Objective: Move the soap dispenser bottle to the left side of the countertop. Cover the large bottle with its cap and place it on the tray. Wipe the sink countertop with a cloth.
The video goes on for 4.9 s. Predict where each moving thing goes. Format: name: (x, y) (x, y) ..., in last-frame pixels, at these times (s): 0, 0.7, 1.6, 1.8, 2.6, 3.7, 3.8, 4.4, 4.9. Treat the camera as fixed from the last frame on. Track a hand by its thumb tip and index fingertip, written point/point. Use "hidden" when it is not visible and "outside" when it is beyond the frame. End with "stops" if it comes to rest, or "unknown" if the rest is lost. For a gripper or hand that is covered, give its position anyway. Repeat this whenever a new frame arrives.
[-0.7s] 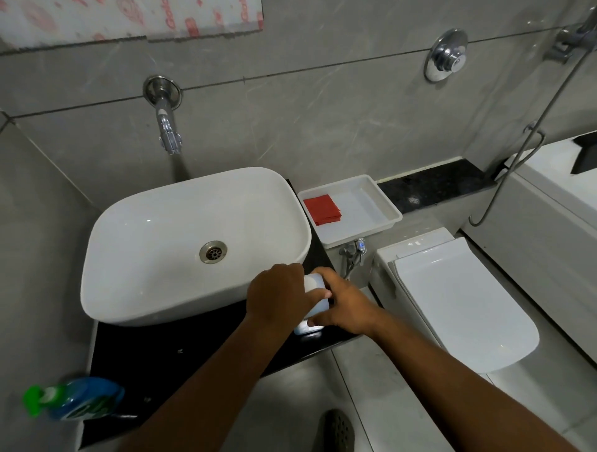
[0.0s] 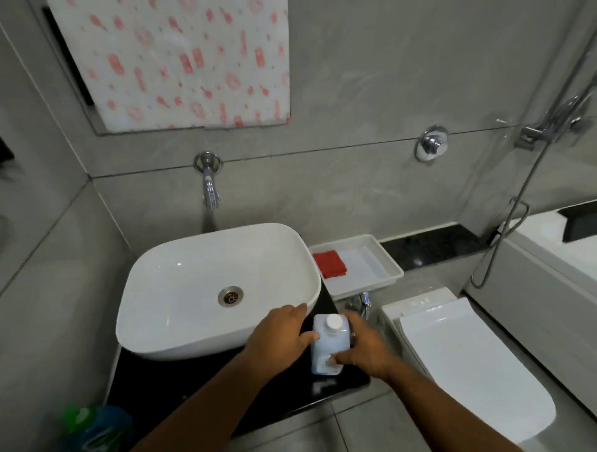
large translucent bottle with white cap: (330, 344) (395, 273) (369, 250) (369, 243) (365, 236) stops
folded red cloth: (329, 264) (329, 264) (329, 264) (329, 264) (329, 264) (367, 290) (365, 306) (330, 339) (324, 354)
left hand: (318, 331)/(307, 309) (369, 297)/(347, 271) (366, 294)/(338, 271) (364, 294)/(336, 272) (363, 294)/(336, 272) (347, 301)/(338, 284) (343, 324)/(335, 306) (218, 398)/(203, 384) (206, 404)/(190, 390)
right hand: (333, 362)/(336, 321) (395, 281)/(401, 255) (358, 249)/(374, 238) (361, 244)/(372, 234) (343, 252)/(363, 241) (376, 296)/(369, 283) (376, 317)/(368, 303) (317, 347)/(331, 326) (317, 370)/(320, 343)

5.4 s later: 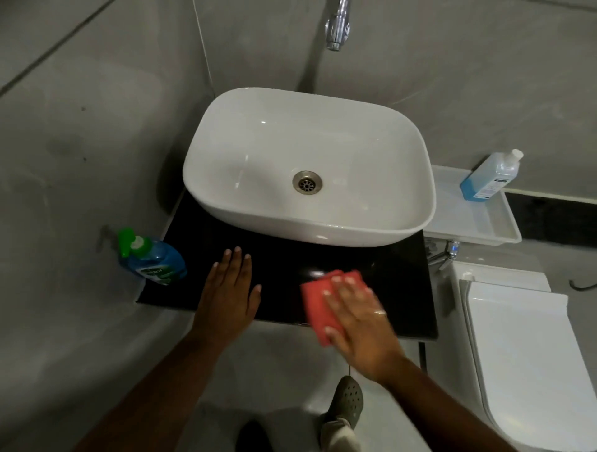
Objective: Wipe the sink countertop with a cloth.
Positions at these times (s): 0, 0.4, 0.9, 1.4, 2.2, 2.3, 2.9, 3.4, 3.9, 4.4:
folded red cloth: (331, 303) (332, 272) (399, 279) (411, 305) (314, 281) (276, 275) (254, 282) (327, 296) (362, 299) (443, 286)
left hand: (256, 285)/(244, 263) (257, 283)/(242, 261) (255, 285)/(239, 261) (263, 285)/(247, 261) (338, 312)/(330, 276) (301, 294)/(290, 260) (269, 310)/(261, 275) (356, 313)/(336, 279) (273, 311)/(258, 295) (387, 300)/(385, 269)
right hand: (328, 325)/(332, 288) (311, 278)/(334, 255) (377, 280)/(403, 262) (396, 316)/(410, 286) (387, 296)/(395, 281) (385, 296)/(395, 281) (387, 295)/(395, 279) (390, 293)/(395, 278) (334, 319)/(346, 285) (441, 300)/(440, 279)

